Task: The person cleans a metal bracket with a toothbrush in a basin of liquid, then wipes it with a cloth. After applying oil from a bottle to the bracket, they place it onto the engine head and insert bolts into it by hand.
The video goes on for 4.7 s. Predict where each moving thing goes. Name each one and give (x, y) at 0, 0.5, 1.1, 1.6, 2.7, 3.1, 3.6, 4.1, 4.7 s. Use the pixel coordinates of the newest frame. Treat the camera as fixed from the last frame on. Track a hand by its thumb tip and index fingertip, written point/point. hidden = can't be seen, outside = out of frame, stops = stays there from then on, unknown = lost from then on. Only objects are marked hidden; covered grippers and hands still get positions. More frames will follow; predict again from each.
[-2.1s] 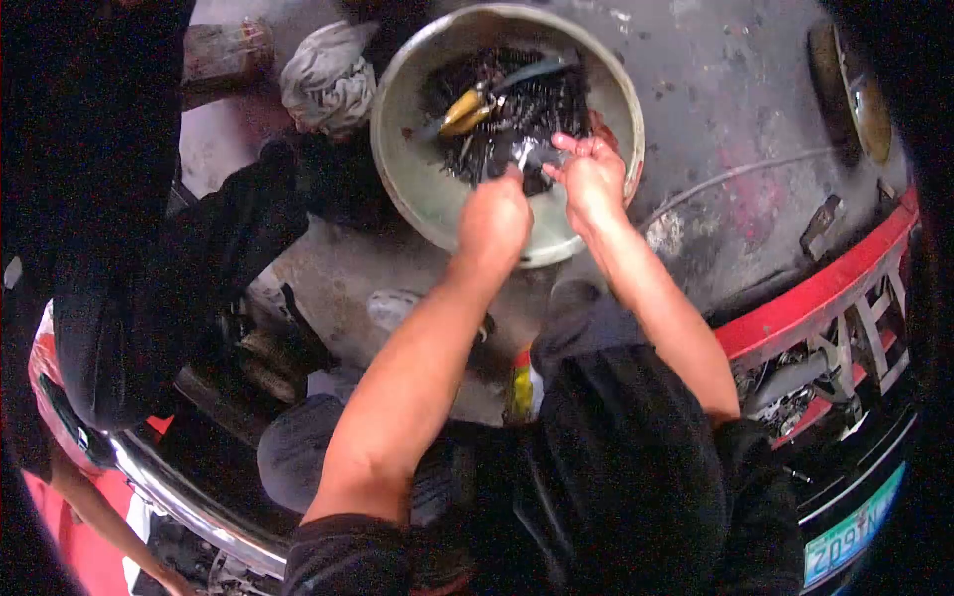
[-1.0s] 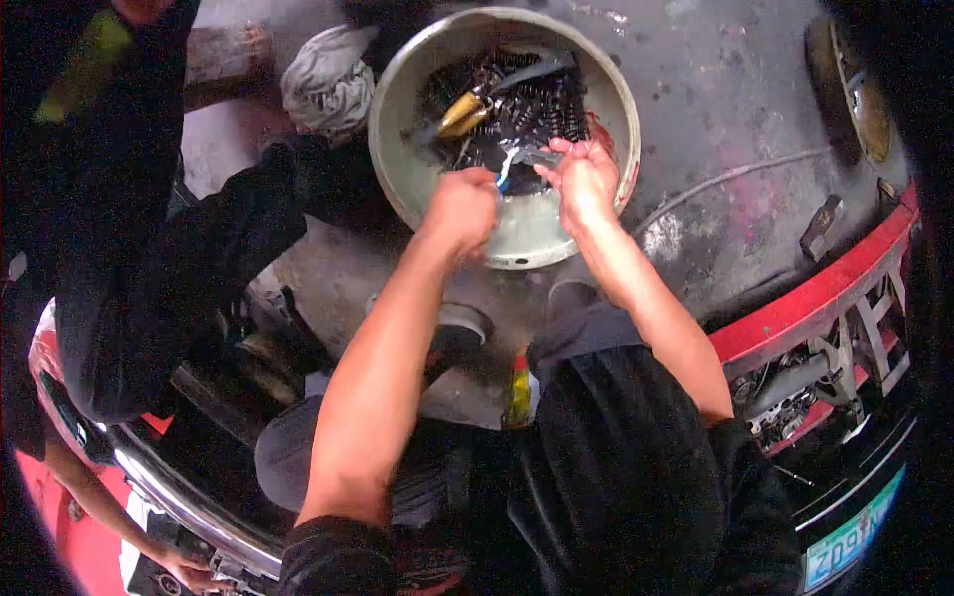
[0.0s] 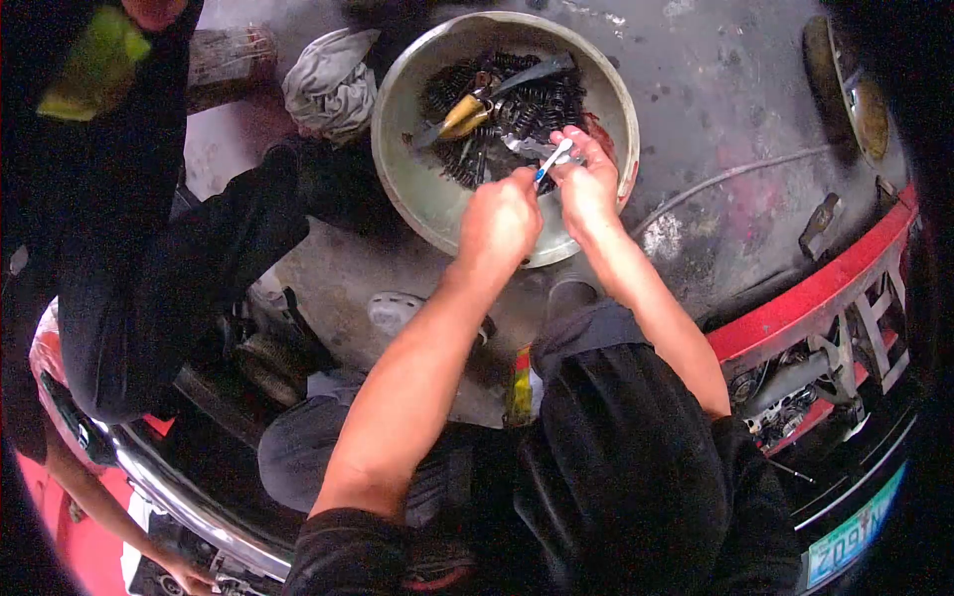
metal bracket: (537, 150) (535, 152) (532, 161) (499, 164) (539, 194) (562, 207) (546, 204) (559, 198) (566, 221)
white and blue toothbrush: (549, 164) (535, 173) (553, 190) (427, 200) (456, 187) (505, 176) (517, 183) (501, 188) (526, 211)
left hand: (527, 190)/(527, 184) (518, 200)/(507, 206) (532, 205)/(524, 215) (415, 236)/(409, 238) (449, 217)/(435, 225) (488, 192)/(482, 192) (512, 217)/(510, 203) (486, 204)/(481, 209) (495, 234)/(494, 236)
right hand: (558, 165)/(560, 131) (576, 141)/(559, 135) (569, 149)/(559, 132) (511, 186)/(504, 173) (497, 160)/(496, 161) (564, 150)/(538, 150) (553, 144)/(532, 144) (569, 156)/(556, 152) (565, 158)/(531, 176)

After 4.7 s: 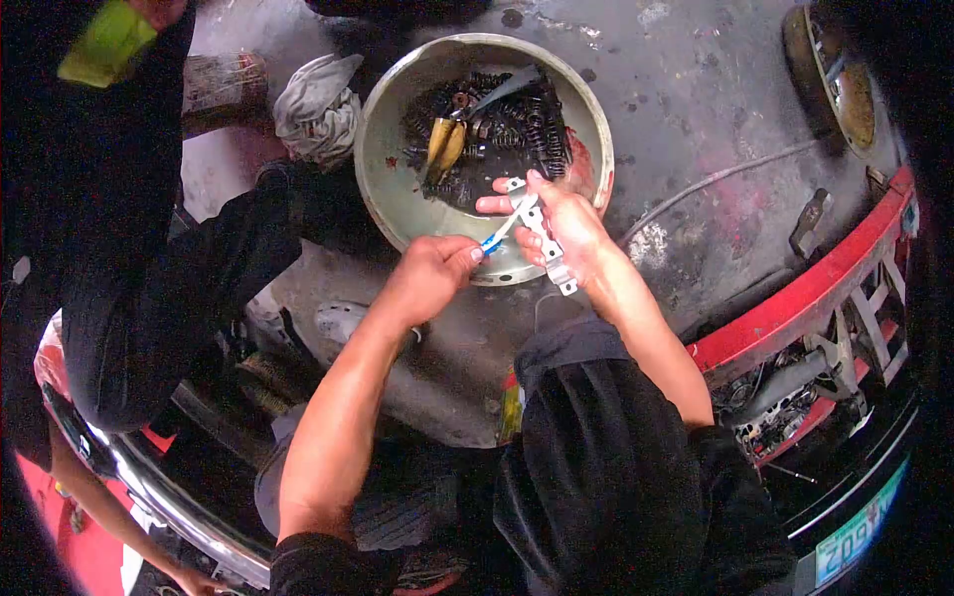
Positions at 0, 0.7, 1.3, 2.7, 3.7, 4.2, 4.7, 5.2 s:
metal bracket: (543, 235) (547, 222) (549, 203) (538, 197) (543, 204) (561, 203) hidden hidden
white and blue toothbrush: (504, 228) (472, 224) hidden (511, 207) (499, 194) (543, 181) (447, 184) (447, 197)
yellow-handled brush: (444, 145) (444, 145) (444, 145) (444, 145) (444, 145) (475, 181) (419, 159) (419, 159)
left hand: (473, 252)/(474, 254) (531, 201)/(523, 198) (510, 152)/(516, 167) (551, 236)/(531, 199) (560, 241)/(553, 238) (527, 180)/(516, 185) (439, 221)/(426, 223) (443, 246)/(427, 226)
right hand: (539, 174)/(507, 193) (542, 174)/(535, 169) (566, 149)/(542, 152) (553, 143)/(517, 144) (558, 155)/(520, 155) (577, 158)/(560, 145) (499, 195)/(498, 188) (497, 203)/(493, 192)

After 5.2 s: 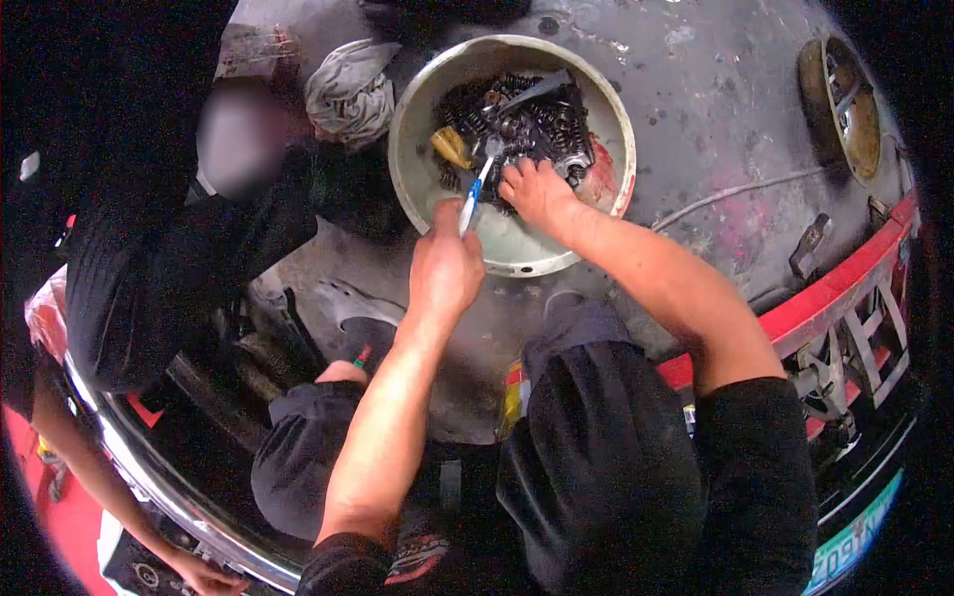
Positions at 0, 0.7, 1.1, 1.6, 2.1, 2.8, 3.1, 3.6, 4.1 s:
metal bracket: hidden (564, 200) (571, 202) (573, 202) (579, 203) (563, 200) (563, 194) (558, 180) (550, 213)
white and blue toothbrush: (479, 185) (502, 192) (520, 194) (526, 167) (520, 186) (547, 229) (548, 241) (518, 234) hidden
left hand: (470, 231)/(456, 210) (476, 222)/(472, 214) (489, 208)/(479, 220) (491, 188)/(487, 211) (478, 203)/(472, 224) (500, 240)/(486, 253) (493, 230)/(481, 245) (474, 233)/(464, 249) (464, 239)/(460, 218)
right hand: (518, 199)/(515, 188) (549, 180)/(530, 146) (557, 196)/(538, 160) (552, 185)/(542, 147) (562, 175)/(543, 143) (556, 162)/(533, 160) (554, 153)/(536, 151) (555, 138)/(534, 130) (545, 182)/(543, 168)

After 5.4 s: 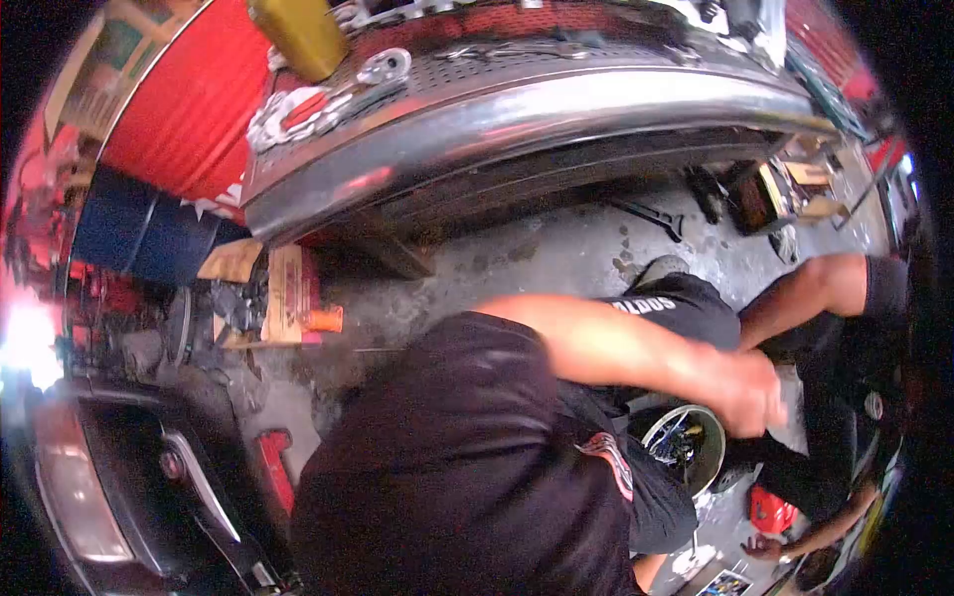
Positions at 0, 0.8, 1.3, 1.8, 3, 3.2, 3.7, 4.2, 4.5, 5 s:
long-nozzle air blow gun: hidden (405, 346) (405, 346) (405, 346) (405, 346) (405, 346) (412, 348) (367, 365) (331, 383) (277, 389)
left hand: (753, 419)/(752, 414) (345, 308)/(340, 315) (391, 359)/(384, 358) (395, 334)/(397, 334) (396, 380)/(390, 378) (409, 370)/(405, 366) (451, 366)/(435, 355) (381, 368)/(355, 376) (347, 391)/(334, 393) (299, 394)/(287, 387)
right hand: (694, 453)/(709, 440) (662, 481)/(677, 470) (661, 529)/(673, 519) (678, 480)/(689, 467) (696, 356)/(681, 352) (717, 336)/(700, 325) (701, 321)/(693, 302) (642, 314)/(640, 295) (646, 305)/(647, 284) (583, 232)/(565, 185)

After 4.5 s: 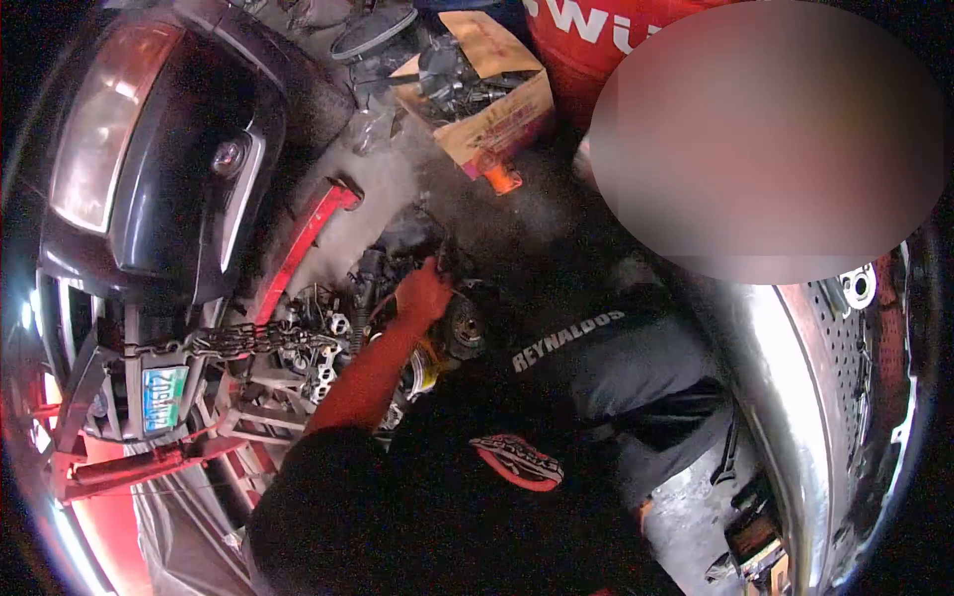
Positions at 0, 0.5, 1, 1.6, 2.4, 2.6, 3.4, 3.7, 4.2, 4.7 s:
metal bracket: hidden (725, 531) (417, 53) (471, 82) (469, 103) (478, 109) (468, 95) (460, 89) (481, 88) (493, 121)
long-nozzle air blow gun: (443, 262) (396, 222) (283, 265) (335, 254) (324, 241) (318, 238) (335, 229) (330, 232) (319, 264) (295, 249)
left hand: (446, 279)/(435, 264) (408, 249)/(405, 226) (287, 331)/(284, 293) (325, 304)/(326, 284) (325, 289)/(328, 268) (320, 287)/(326, 265) (328, 281)/(329, 261) (335, 287)/(332, 266) (295, 295)/(309, 288) (283, 290)/(303, 280)
right hand: (648, 485)/(666, 478) (687, 541)/(730, 508) (404, 23)/(388, 49) (463, 64)/(457, 78) (466, 85)/(457, 89) (473, 95)/(464, 91) (464, 109)/(465, 92) (472, 103)/(465, 85) (467, 127)/(463, 121) (477, 146)/(477, 131)

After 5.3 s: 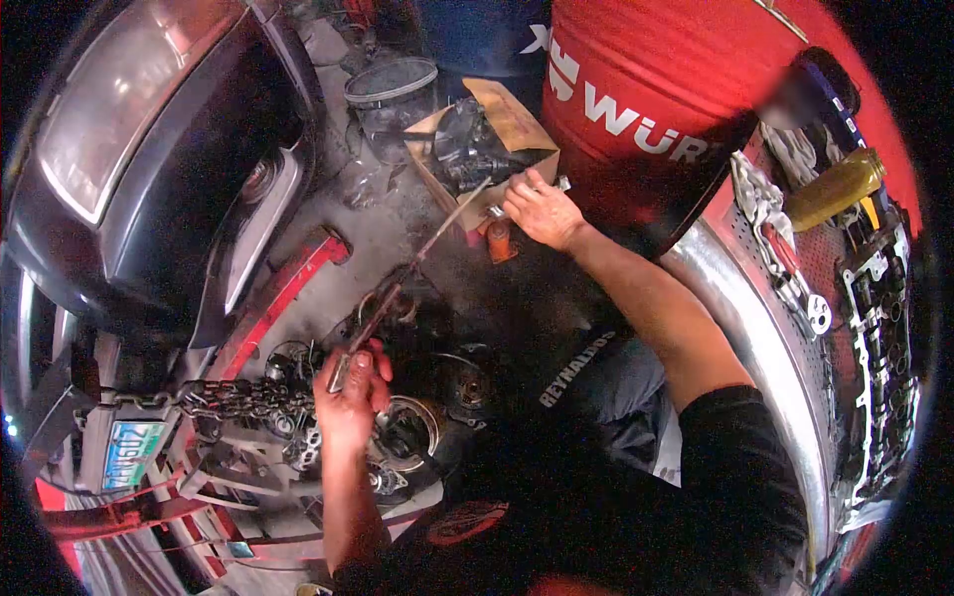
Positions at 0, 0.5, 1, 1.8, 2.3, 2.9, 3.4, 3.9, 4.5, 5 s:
metal bracket: (534, 195) (547, 186) (545, 165) (541, 173) (530, 153) (560, 183) (550, 192) (535, 194) (544, 182) (554, 175)
long-nozzle air blow gun: (392, 295) (417, 324) (416, 326) (420, 321) (430, 329) (410, 312) (429, 310) (438, 293) stops
left hand: (369, 358)/(383, 355) (380, 374)/(389, 365) (392, 383)/(397, 372) (395, 378)/(403, 366) (396, 375)/(404, 365) (388, 368)/(396, 356) (409, 366)/(411, 351) (416, 356)/(415, 342) (426, 352)/(423, 337) (424, 348)/(422, 333)
right hand: (520, 207)/(510, 197) (523, 153)/(517, 153) (523, 138)/(517, 140) (523, 156)/(525, 154) (515, 157)/(525, 152) (550, 142)/(548, 164) (547, 161)/(538, 159) (529, 162)/(519, 147) (552, 146)/(539, 134) (558, 139)/(540, 140)

